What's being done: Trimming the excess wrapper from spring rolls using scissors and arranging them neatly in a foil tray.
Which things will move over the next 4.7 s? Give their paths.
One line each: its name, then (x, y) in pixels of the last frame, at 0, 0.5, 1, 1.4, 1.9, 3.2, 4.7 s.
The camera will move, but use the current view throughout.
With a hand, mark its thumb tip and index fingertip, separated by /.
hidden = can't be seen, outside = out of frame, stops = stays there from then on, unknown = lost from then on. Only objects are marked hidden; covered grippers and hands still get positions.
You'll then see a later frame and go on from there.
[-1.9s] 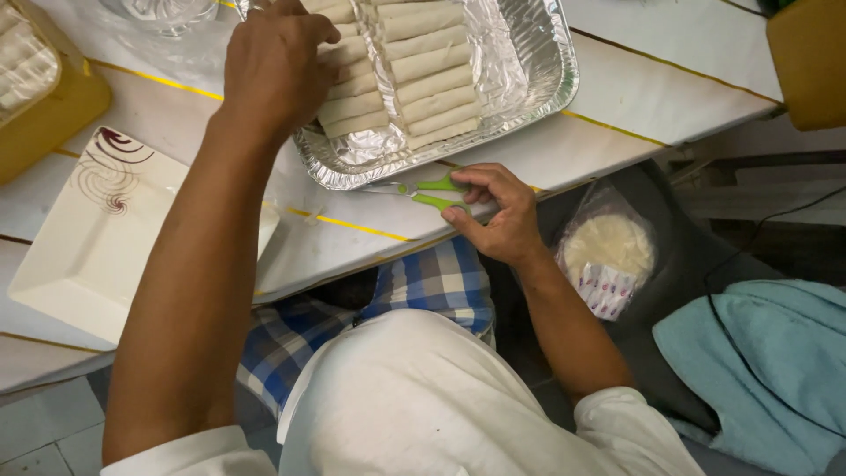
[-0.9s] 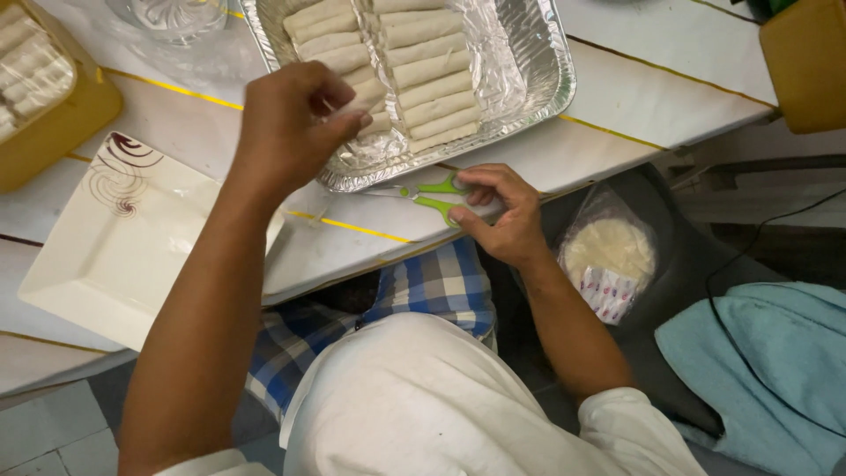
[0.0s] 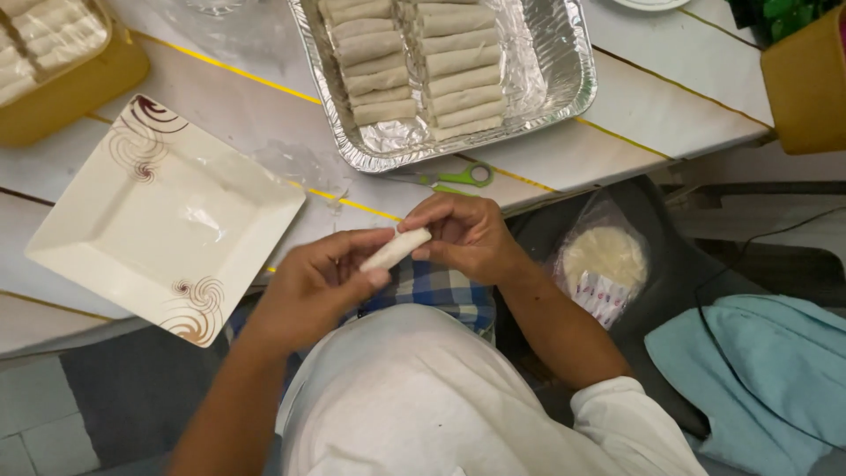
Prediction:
white spring roll: (395, 250) (385, 246) (375, 264) (366, 271) (359, 272) stops
left hand: (394, 277)/(394, 234) (386, 265)/(375, 234) (377, 277)/(363, 246) (367, 278)/(360, 257) (362, 279)/(355, 258) (355, 283)/(347, 258) (360, 283)/(348, 256)
right hand: (413, 253)/(405, 222) (395, 253)/(392, 223) (384, 271)/(382, 244) (369, 279)/(360, 261) (361, 280)/(352, 262) stops

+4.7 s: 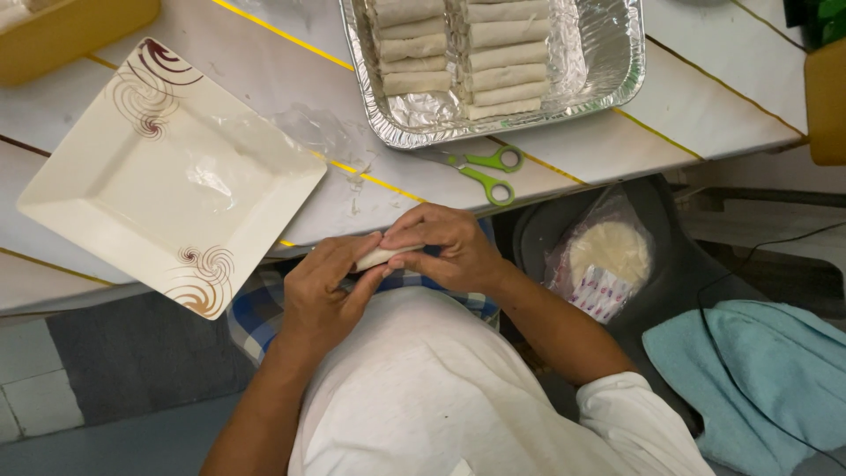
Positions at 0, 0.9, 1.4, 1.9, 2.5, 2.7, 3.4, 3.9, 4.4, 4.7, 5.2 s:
left hand: (388, 264)/(379, 236) (383, 261)/(369, 236) (382, 262)/(377, 238) (379, 261)/(372, 226) (382, 264)/(377, 243) (377, 265)/(359, 232) (378, 264)/(373, 241) (374, 264)/(362, 231) (378, 265)/(376, 245) (379, 262)/(374, 244) (373, 273)/(369, 258)
right hand: (389, 260)/(382, 244) (389, 262)/(383, 232) (390, 265)/(383, 226) (390, 261)/(385, 219) (380, 268)/(375, 230) (382, 267)/(373, 234) (386, 262)/(379, 225) (381, 265)/(373, 247) (384, 270)/(378, 235) (385, 266)/(380, 245) (385, 273)/(379, 246)

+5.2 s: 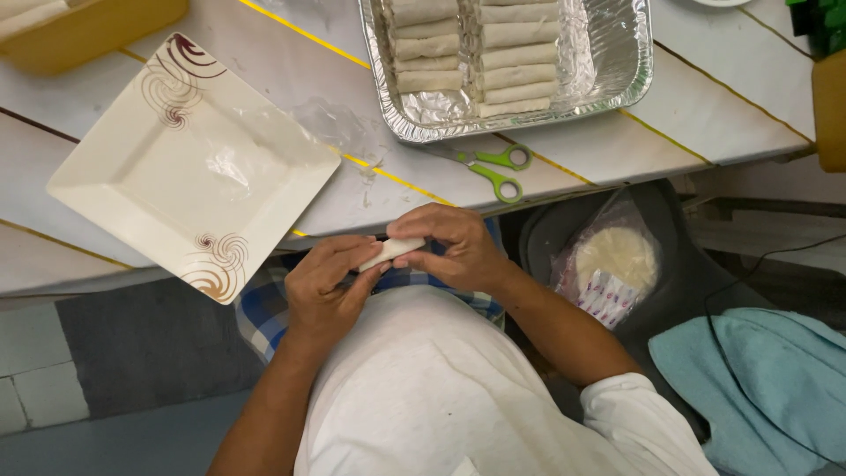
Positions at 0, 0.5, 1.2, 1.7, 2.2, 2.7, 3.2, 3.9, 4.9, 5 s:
white spring roll: (391, 251) (391, 254) (390, 254) (390, 255) (390, 254) (385, 255) (381, 256) (377, 266) (366, 279) (363, 281)
left hand: (384, 260)/(380, 244) (393, 270)/(382, 239) (387, 268)/(380, 243) (389, 265)/(385, 239) (392, 275)/(379, 241) (386, 269)/(374, 243) (387, 271)/(368, 235) (377, 277)/(365, 249) (365, 288)/(358, 262) (362, 290)/(355, 265)
right hand: (395, 260)/(390, 233) (397, 261)/(389, 238) (395, 269)/(387, 232) (395, 267)/(390, 235) (397, 263)/(390, 235) (395, 261)/(387, 237) (389, 265)/(385, 242) (387, 279)/(379, 253) (371, 294)/(366, 266) (369, 292)/(362, 267)

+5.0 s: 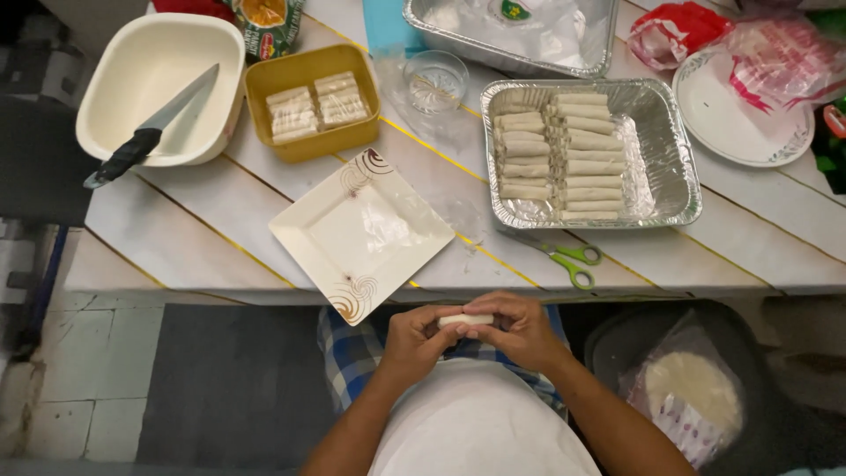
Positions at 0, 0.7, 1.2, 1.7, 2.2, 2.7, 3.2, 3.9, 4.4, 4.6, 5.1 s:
white spring roll: (465, 320) (465, 310) (465, 308) (472, 304) (466, 297) (464, 290) (447, 287) (461, 294) (461, 292) stops
left hand: (463, 327)/(459, 308) (465, 324)/(454, 295) (463, 317)/(456, 300) (474, 317)/(464, 290) (473, 304)/(464, 290) (469, 292)/(463, 280) (442, 288)/(442, 272) (462, 289)/(463, 279) (463, 295)/(468, 287) stops
right hand: (469, 329)/(467, 308) (469, 319)/(470, 296) (466, 320)/(469, 292) (477, 315)/(477, 290) (472, 309)/(470, 281) (471, 297)/(471, 280) (461, 317)/(476, 272) (471, 331)/(474, 301) (577, 284)/(587, 264) (579, 281)/(583, 266) (584, 273)/(584, 257)

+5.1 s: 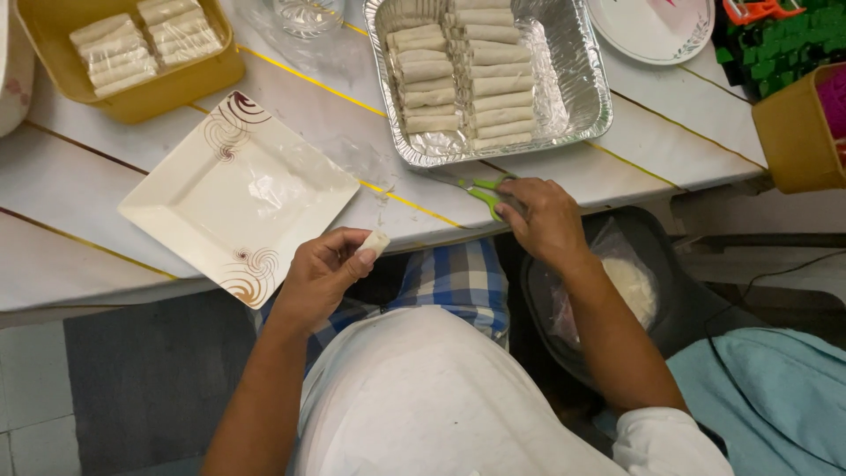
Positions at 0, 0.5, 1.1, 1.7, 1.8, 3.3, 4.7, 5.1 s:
green-handled scissors: (472, 186) (472, 205) (454, 248) (427, 268) (427, 268) (423, 273) (432, 257) (427, 263)
left hand: (374, 254)/(380, 244) (371, 249)/(375, 239) (377, 247)/(383, 234) (379, 246)/(385, 233) (380, 246)/(386, 233) (384, 246)/(392, 240) (384, 240)/(373, 224) (378, 234)/(365, 220)
right hand: (500, 206)/(499, 188) (502, 225)/(493, 194) (465, 298)/(455, 255) (442, 315)/(427, 280) (443, 315)/(426, 280) (439, 314)/(426, 284) (439, 307)/(428, 270) (436, 316)/(424, 278)

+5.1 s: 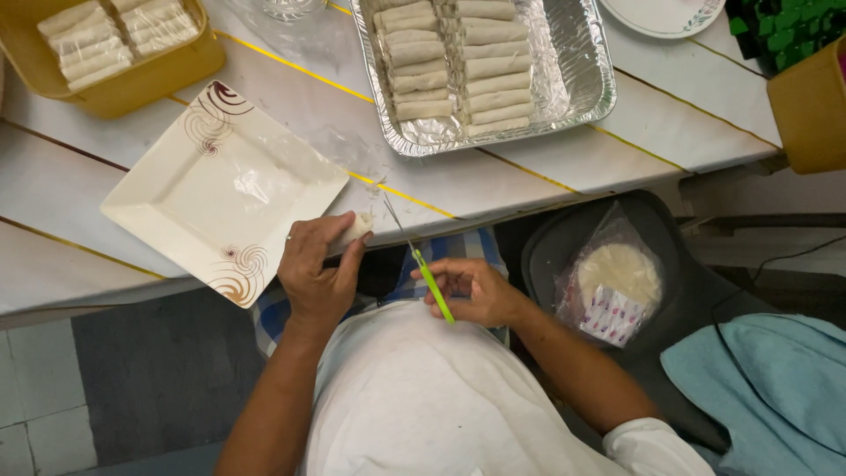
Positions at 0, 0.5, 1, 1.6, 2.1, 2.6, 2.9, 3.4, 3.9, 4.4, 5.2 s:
white spring roll: (354, 230) (350, 231) (345, 243) (347, 249) (372, 254) (381, 256) (379, 258) (376, 262) stops
green-handled scissors: (419, 259) (440, 216) (449, 198) (451, 185) stops
left hand: (366, 231)/(350, 217) (363, 232)/(347, 215) (365, 244)/(337, 228) (367, 244)/(341, 239) (389, 255)/(373, 251) (390, 268)/(377, 238) (386, 266)/(376, 241) (391, 267)/(383, 242) (386, 264)/(383, 243) (386, 266)/(376, 241) (389, 270)/(384, 252)
right hand: (430, 313)/(417, 274) (462, 253)/(464, 213) (482, 222)/(481, 190) (459, 199)/(459, 182) (391, 270)/(380, 211) (393, 264)/(391, 217) (391, 265)/(395, 228) (391, 263)/(398, 250) (389, 260)/(393, 246) (400, 264)/(400, 236) (392, 264)/(396, 253)

